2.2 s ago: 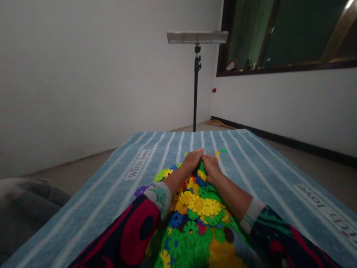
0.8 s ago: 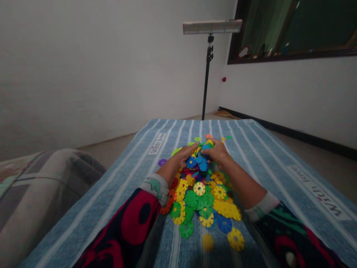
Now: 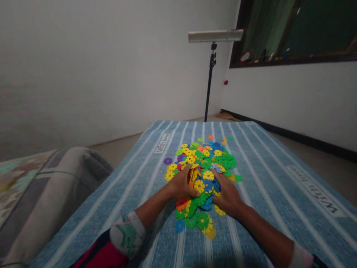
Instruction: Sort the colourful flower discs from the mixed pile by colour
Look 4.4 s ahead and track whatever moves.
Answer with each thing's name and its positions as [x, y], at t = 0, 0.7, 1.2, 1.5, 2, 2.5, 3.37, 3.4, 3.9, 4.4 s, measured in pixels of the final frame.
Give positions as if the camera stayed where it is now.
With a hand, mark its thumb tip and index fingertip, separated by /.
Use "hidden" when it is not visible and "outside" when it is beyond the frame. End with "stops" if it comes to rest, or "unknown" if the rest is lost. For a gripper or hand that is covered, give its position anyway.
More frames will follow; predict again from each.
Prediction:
pile of colourful flower discs: [201, 179] [201, 183] [204, 176] [202, 172] [204, 180] [199, 176] [194, 178] [194, 178] [192, 178] [190, 179]
left hand: [201, 198]/[196, 166] [215, 158]/[213, 157] [201, 235]/[198, 191] [195, 188]/[198, 174] [195, 153]/[195, 146] [190, 151]/[190, 146] [187, 183]/[181, 163] [188, 186]/[183, 163] [181, 173]/[181, 165] [173, 179]/[170, 172]
right hand: [210, 195]/[210, 169] [202, 149]/[204, 142] [222, 157]/[228, 144] [209, 167]/[214, 150] [200, 150]/[201, 144] [218, 222]/[217, 187] [206, 151]/[208, 147] [205, 151]/[207, 147] [199, 166]/[197, 153] [203, 162]/[197, 157]

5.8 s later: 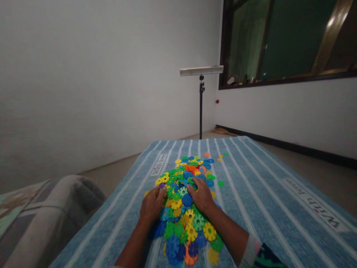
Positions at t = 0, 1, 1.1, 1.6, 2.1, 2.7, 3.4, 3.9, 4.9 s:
pile of colourful flower discs: [184, 203] [184, 200] [183, 202] [187, 209] [185, 208] [185, 209] [182, 211] [182, 214] [184, 201]
left hand: [164, 188]/[165, 192] [154, 187]/[152, 195] [154, 187]/[152, 195] [157, 187]/[155, 194] [159, 187]/[159, 194] [163, 188]/[162, 190] [166, 190]/[168, 192] stops
right hand: [189, 185]/[191, 178] [192, 167]/[193, 168] [191, 170]/[191, 170] [203, 177]/[205, 173] [195, 176]/[196, 172] [211, 203]/[212, 192] [195, 215]/[196, 202] [197, 199]/[196, 191] [206, 186]/[203, 178]

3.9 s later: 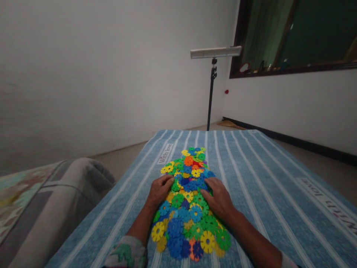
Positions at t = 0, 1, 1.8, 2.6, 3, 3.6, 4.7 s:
blue flower disc: hidden [213, 172] [222, 165] [218, 161] [222, 146] [221, 145] [222, 148]
right hand: [203, 190]/[202, 182] [212, 178]/[209, 170] [222, 172]/[219, 161] [218, 167]/[216, 158] [223, 149]/[222, 143] [222, 147]/[222, 142] [219, 175]/[218, 174]

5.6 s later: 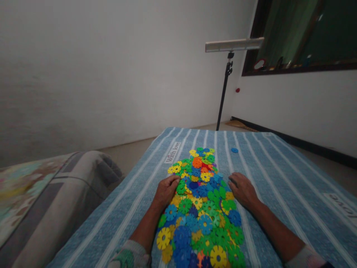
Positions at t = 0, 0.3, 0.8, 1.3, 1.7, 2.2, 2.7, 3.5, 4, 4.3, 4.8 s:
green flower disc: hidden hidden hidden hidden hidden hidden [217, 210] [223, 198] [244, 150] [240, 147] [240, 147]
right hand: [230, 182]/[228, 180] [230, 182]/[228, 182] [229, 183]/[227, 185] [229, 183]/[226, 185] [225, 188]/[221, 185] [213, 215]/[209, 212] [220, 215]/[209, 208] [224, 205]/[213, 195] [245, 152]/[244, 145] [242, 149]/[240, 144] [240, 150]/[240, 144]

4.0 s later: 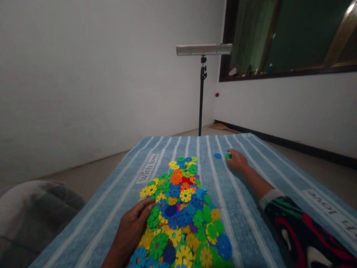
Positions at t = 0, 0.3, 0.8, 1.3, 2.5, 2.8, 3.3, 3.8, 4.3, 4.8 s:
right hand: [229, 159]/[228, 150] [226, 156]/[224, 150] [224, 156]/[224, 150] [224, 156]/[226, 150] [216, 247]/[209, 242] outside/[199, 265] outside outside outside [203, 265]/[196, 261]

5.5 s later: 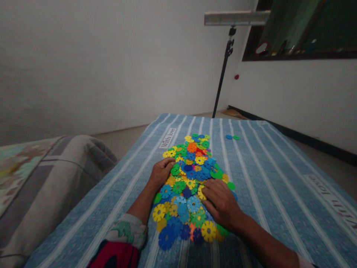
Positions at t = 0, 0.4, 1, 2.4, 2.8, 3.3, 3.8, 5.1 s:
right hand: [204, 200]/[200, 193] [204, 199]/[201, 194] [205, 199]/[201, 194] [217, 179]/[216, 172] [219, 183]/[216, 176] [223, 184]/[219, 179] [221, 216]/[212, 202] [227, 190]/[219, 184]

